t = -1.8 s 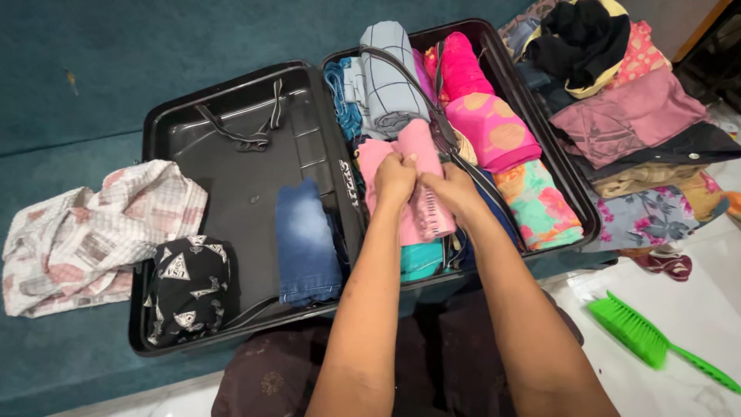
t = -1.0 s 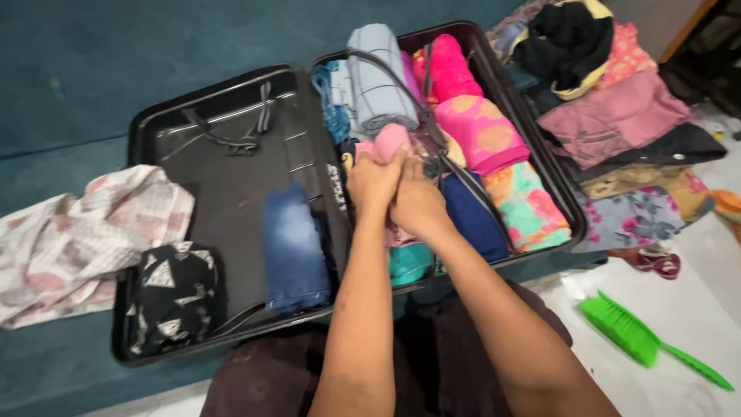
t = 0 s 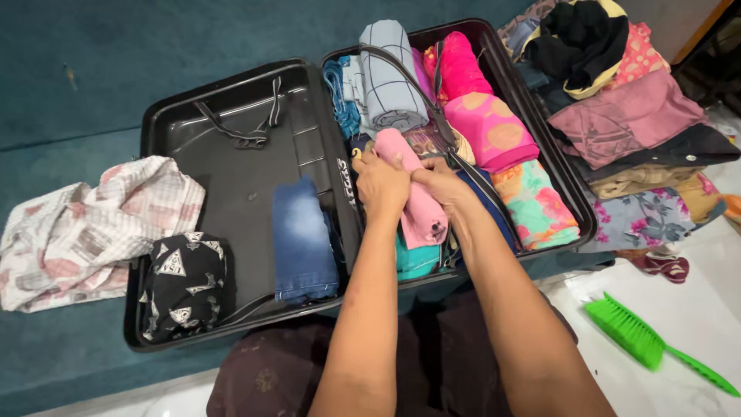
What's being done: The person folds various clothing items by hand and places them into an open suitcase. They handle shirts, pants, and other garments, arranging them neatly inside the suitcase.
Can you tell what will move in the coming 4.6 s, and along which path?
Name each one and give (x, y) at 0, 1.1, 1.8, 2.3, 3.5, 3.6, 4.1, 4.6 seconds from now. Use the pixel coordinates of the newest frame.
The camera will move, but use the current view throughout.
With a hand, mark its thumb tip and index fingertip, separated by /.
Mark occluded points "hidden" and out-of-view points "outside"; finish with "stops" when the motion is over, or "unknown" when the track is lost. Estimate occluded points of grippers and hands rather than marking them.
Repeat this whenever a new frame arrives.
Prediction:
light pink garment: (412, 188) (236, 261) (198, 265) (190, 273) (216, 249) stops
dusty pink printed T-shirt with black sleeves: (625, 118) (625, 118) (625, 118) (625, 118) (625, 118) (625, 118) (623, 111) (505, 64)
left hand: (400, 156)/(369, 155) (231, 217)/(212, 204) (229, 250)/(183, 220) (194, 230)/(154, 218) (493, 171)/(501, 136) (492, 172)/(502, 136) (491, 180)/(504, 142) (518, 166)/(505, 123)
right hand: (411, 175)/(418, 167) (286, 254)/(268, 240) (284, 249)/(270, 236) (281, 251)/(266, 238) (549, 151)/(576, 131) (562, 155)/(594, 132) (606, 153)/(618, 131) (522, 139)/(526, 118)

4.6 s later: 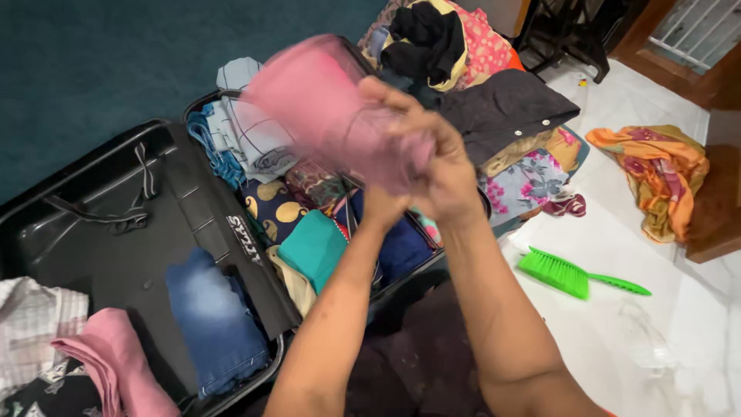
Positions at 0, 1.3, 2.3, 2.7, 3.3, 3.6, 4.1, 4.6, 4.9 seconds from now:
dusty pink printed T-shirt with black sleeves: (336, 116) (394, 156) (351, 206) (357, 198) (326, 166) (312, 202) (303, 209) (292, 211) (289, 213)
left hand: (420, 172)/(396, 137) (406, 195)/(364, 131) (274, 179)/(269, 189) (298, 191)/(281, 193) (206, 165)/(215, 166) (159, 198)/(157, 190) (331, 189)/(337, 177) (348, 187)/(353, 175) (387, 173)/(388, 164)
right hand: (402, 160)/(395, 143) (428, 153)/(420, 146) (350, 193)/(352, 179) (325, 213)/(325, 164) (464, 111)/(443, 97) (434, 136)/(431, 128) (406, 166)/(399, 134) (401, 198)/(372, 183) (418, 161)/(411, 155)

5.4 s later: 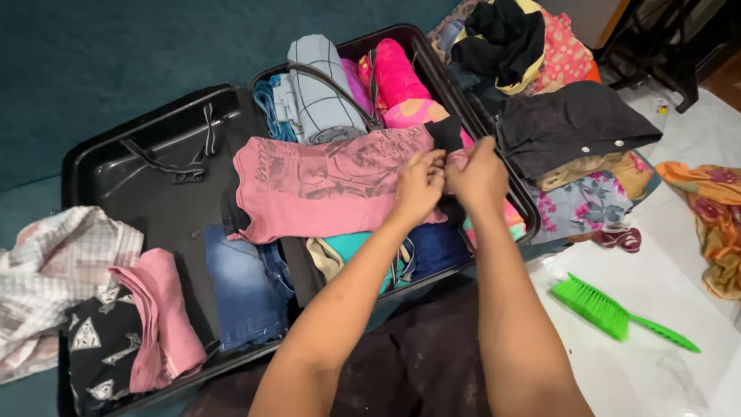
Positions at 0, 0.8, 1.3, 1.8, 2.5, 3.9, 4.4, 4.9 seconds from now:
dusty pink printed T-shirt with black sleeves: (342, 183) (347, 183) (334, 185) (328, 185) (339, 190) (346, 190) (359, 192) (354, 191)
left hand: (436, 171)/(442, 152) (427, 155)/(419, 157) (416, 151)/(412, 165) (422, 166)/(405, 158) (418, 170)/(387, 143) (411, 176)/(383, 158) (410, 177)/(401, 174) (398, 177)/(358, 138)
right hand: (451, 158)/(475, 152) (438, 171)/(458, 163) (413, 170)/(441, 149) (423, 170)/(420, 156) (423, 159)/(419, 167) (413, 171)/(419, 168) (413, 175)/(428, 174) (406, 171)/(432, 162)

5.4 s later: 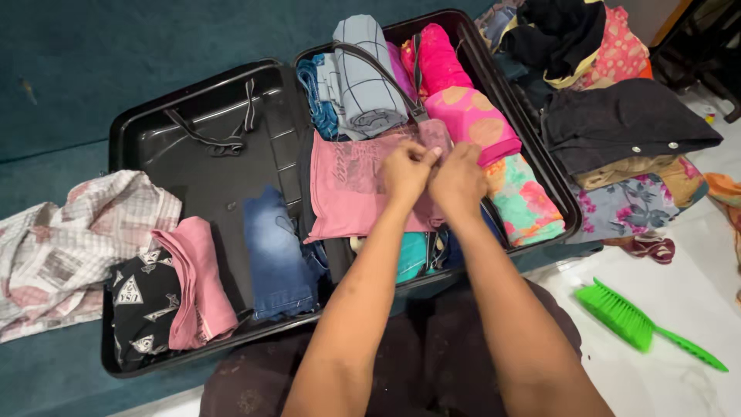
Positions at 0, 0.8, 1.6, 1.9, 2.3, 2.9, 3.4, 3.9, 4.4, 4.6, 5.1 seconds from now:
dusty pink printed T-shirt with black sleeves: (380, 181) (387, 180) (386, 184) (380, 183) (392, 178) (394, 182) (385, 183) (399, 176) (406, 173) (410, 176) (430, 188)
left hand: (437, 152)/(424, 154) (440, 167)/(433, 148) (441, 150)/(418, 177) (433, 150)/(406, 177) (433, 160)/(425, 176) (423, 162)/(417, 162) (425, 156)/(395, 172) (423, 158)/(411, 169) (427, 158)/(428, 166) (423, 157)/(415, 163) (434, 165)/(428, 164)
right hand: (440, 157)/(460, 152) (435, 202)/(448, 167) (443, 170)/(454, 159) (427, 176)/(428, 161) (436, 169)/(444, 160) (428, 169)/(452, 151) (429, 173)/(438, 151) (426, 169)/(433, 151) (434, 160)/(442, 142) (433, 158)/(440, 143) (443, 165)/(455, 153)

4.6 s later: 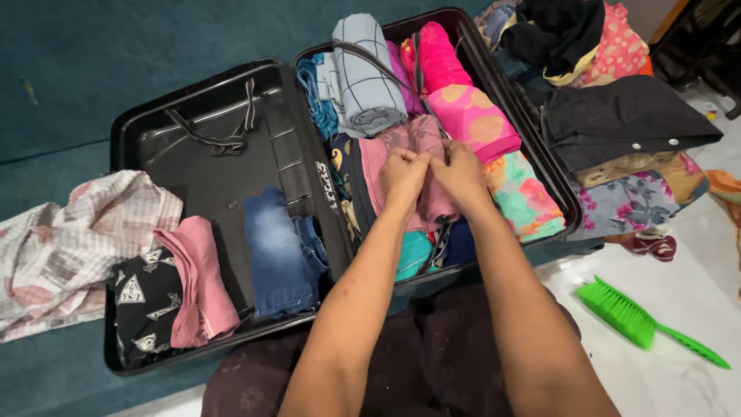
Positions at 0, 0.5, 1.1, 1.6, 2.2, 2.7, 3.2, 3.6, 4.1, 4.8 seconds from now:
dusty pink printed T-shirt with black sleeves: (411, 174) (432, 186) (431, 180) (453, 173) (451, 174) (443, 172) (445, 180) (448, 173) (449, 167) (411, 153)
left hand: (425, 155)/(416, 161) (436, 163)/(429, 162) (405, 155)/(386, 151) (441, 175)/(420, 124) (442, 175)/(441, 125) (443, 171)/(435, 121) (447, 173)/(444, 123) (438, 168)/(446, 115) (442, 170)/(451, 116) (423, 139)/(384, 99)
right hand: (434, 156)/(441, 141) (444, 162)/(456, 151) (445, 162)/(465, 150) (473, 154)/(495, 139) (448, 166)/(475, 125) (459, 165)/(456, 130) (457, 169)/(453, 161) (450, 155)/(446, 141) (440, 147)/(467, 114) (414, 163)/(427, 123)

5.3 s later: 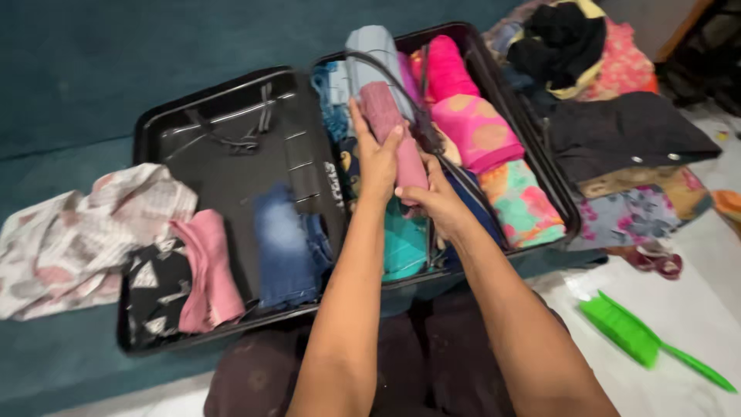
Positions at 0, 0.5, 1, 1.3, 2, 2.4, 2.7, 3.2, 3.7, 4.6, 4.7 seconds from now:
dusty pink printed T-shirt with black sleeves: (395, 144) (279, 161) (252, 248) (251, 268) (238, 247) stops
left hand: (400, 129)/(348, 96) (299, 170)/(265, 121) (267, 236)/(242, 211) (262, 217)/(251, 200) (285, 184)/(279, 150) (493, 162)/(507, 133) (497, 166)/(515, 135) stops
right hand: (401, 191)/(409, 159) (302, 235)/(300, 184) (290, 274)/(276, 239) (294, 272)/(280, 241) (433, 158)/(435, 147) (515, 150)/(524, 141) (560, 155)/(583, 130) (579, 138)/(599, 116) (587, 142)/(595, 122) (588, 172)/(612, 129) (593, 175)/(610, 127)

